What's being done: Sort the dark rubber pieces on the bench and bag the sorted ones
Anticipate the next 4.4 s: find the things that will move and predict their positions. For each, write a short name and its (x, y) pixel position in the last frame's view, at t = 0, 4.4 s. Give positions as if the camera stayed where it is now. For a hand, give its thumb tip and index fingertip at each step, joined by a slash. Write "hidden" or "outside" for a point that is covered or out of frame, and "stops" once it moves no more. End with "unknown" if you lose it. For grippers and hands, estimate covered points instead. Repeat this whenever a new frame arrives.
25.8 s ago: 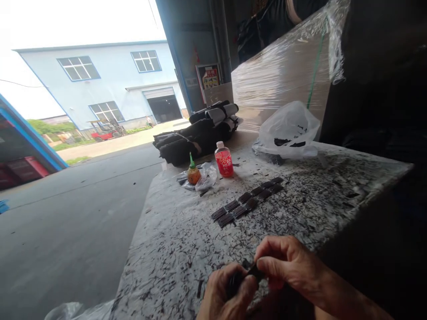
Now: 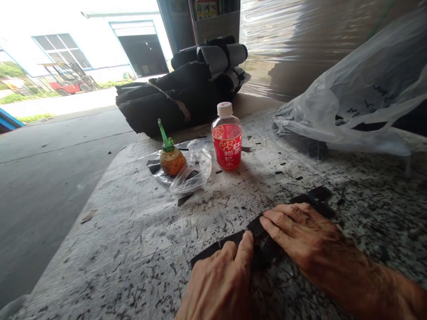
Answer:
dark rubber piece: (268, 249) (274, 243)
left hand: (232, 276)/(249, 236) (259, 290)/(265, 257)
right hand: (281, 226)/(262, 222) (294, 244)/(296, 255)

